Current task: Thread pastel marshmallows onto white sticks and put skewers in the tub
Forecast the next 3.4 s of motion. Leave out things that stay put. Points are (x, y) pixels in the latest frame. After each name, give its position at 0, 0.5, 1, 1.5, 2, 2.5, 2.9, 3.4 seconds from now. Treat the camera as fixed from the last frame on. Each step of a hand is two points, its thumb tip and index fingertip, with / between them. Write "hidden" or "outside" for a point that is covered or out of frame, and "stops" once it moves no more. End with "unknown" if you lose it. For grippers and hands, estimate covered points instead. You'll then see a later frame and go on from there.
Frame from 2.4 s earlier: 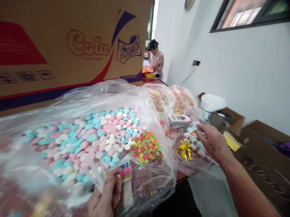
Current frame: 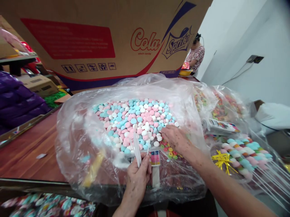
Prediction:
bunch of white sticks: (137, 151) (138, 151) (138, 151) (138, 151) (139, 150) (143, 151) stops
white skewer stick: (148, 149) (149, 148) (149, 148) (150, 147) (150, 147) (154, 147) stops
white marshmallow: (156, 143) (156, 143) (156, 143) (156, 143) (159, 138) (162, 132) stops
right hand: (163, 134)/(162, 137) (159, 141)/(156, 140) (162, 138)/(158, 138) (158, 143)/(154, 143) (157, 148)/(154, 149) (163, 133)/(161, 130) (163, 131)/(161, 127) (162, 132)/(158, 127)

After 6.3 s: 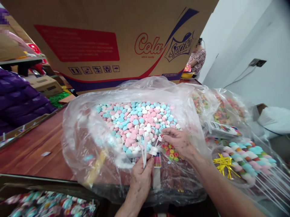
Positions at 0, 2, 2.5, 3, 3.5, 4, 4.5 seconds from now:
orange-red candy ring: (160, 138) (154, 145) (153, 146) (154, 146) (157, 147) stops
left hand: (151, 158)/(152, 160) (152, 157)/(153, 158) (151, 157)/(152, 158) (152, 158)/(153, 159) (153, 159)/(154, 166) stops
right hand: (161, 137)/(160, 133) (162, 138)/(158, 139) (163, 139)/(159, 139) (163, 137)/(162, 136) (163, 135)/(165, 132) (163, 137)/(163, 132) (166, 137)/(160, 136)

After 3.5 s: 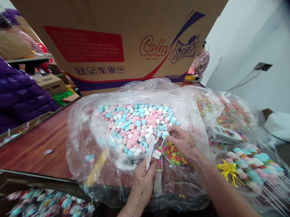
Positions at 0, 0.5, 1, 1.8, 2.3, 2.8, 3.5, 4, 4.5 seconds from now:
bunch of white sticks: (149, 156) (149, 156) (149, 155) (148, 156) (147, 154) (143, 155) (144, 155) stops
white skewer stick: (160, 148) (160, 148) (160, 149) (159, 149) (158, 149) (155, 150) (155, 149) stops
blue and white marshmallow: (165, 135) (165, 136) (165, 139) (163, 139) (161, 142) (157, 145) (157, 145) (158, 145) (159, 146)
left hand: (155, 162)/(155, 169) (156, 161)/(156, 170) (155, 162)/(156, 169) (157, 160)/(157, 166) (156, 160)/(156, 165) (154, 158)/(153, 160) (153, 159)/(153, 165) (153, 159)/(154, 163) unknown
right hand: (167, 137)/(168, 134) (166, 140)/(166, 134) (169, 140)/(163, 138) (167, 141)/(162, 137) (163, 143)/(159, 139) (167, 143)/(162, 137) (173, 143)/(169, 147) (170, 140)/(171, 142) (172, 141)/(171, 142)

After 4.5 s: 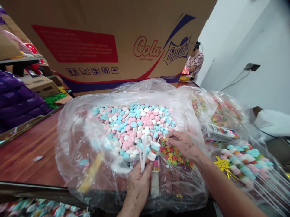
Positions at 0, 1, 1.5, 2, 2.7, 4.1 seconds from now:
right hand: (168, 141)/(168, 142) (166, 140)/(165, 137) (164, 143)/(163, 138) stops

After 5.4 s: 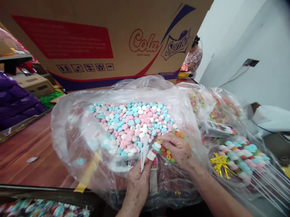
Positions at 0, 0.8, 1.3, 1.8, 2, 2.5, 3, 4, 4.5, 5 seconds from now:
bunch of white sticks: (144, 156) (144, 158) (143, 157) (140, 157) (140, 157) (140, 158) (138, 157) (134, 155) stops
white skewer stick: (154, 151) (154, 151) (153, 151) (151, 151) (152, 151) (151, 152) (149, 151) (145, 149) stops
white marshmallow: (151, 156) (152, 156) (151, 156) (149, 156) (150, 156) (149, 156) (148, 155) (144, 153) stops
orange-red candy ring: (154, 151) (154, 151) (153, 152) (151, 151) (152, 151) (151, 152) (149, 151) (145, 149) stops
blue and white marshmallow: (156, 147) (156, 146) (155, 146) (153, 147) (153, 147) (153, 147) (151, 146) (146, 144) stops
yellow candy ring: (159, 142) (158, 141) (157, 142) (156, 142) (156, 142) hidden hidden (147, 139) stops
pastel marshmallow: hidden hidden hidden hidden hidden hidden hidden (157, 148) (159, 143) (160, 139)
right hand: (163, 142)/(157, 139) (162, 143)/(156, 136) (160, 144)/(153, 137) (158, 148)/(151, 141) (160, 145)/(155, 135) (160, 148)/(152, 141) (160, 149)/(151, 142) (161, 139)/(157, 137) (158, 143)/(153, 145) (157, 149)/(154, 150)

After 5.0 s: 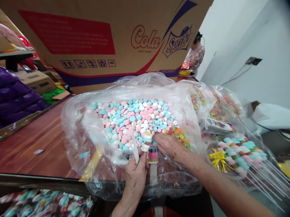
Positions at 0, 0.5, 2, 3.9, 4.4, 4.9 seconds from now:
bunch of white sticks: (135, 149) (142, 149) (143, 149) hidden hidden hidden
white skewer stick: (146, 143) (153, 144) (152, 145) (280, 144) (267, 146) hidden
white marshmallow: (145, 148) (150, 149) (150, 150) (274, 136) (262, 137) hidden
orange-red candy ring: (146, 143) (152, 144) (152, 146) hidden hidden hidden
blue and white marshmallow: (148, 139) (154, 140) (153, 142) (269, 130) (255, 132) hidden
yellow candy ring: (149, 134) (156, 136) hidden hidden hidden hidden
pastel marshmallow: (161, 134) (163, 129) (155, 136) (265, 126) hidden hidden
right hand: (158, 144)/(155, 145) (161, 131)/(161, 129) (160, 140)/(152, 132) (271, 136)/(263, 130) (267, 140)/(263, 136) (266, 143)/(257, 139)

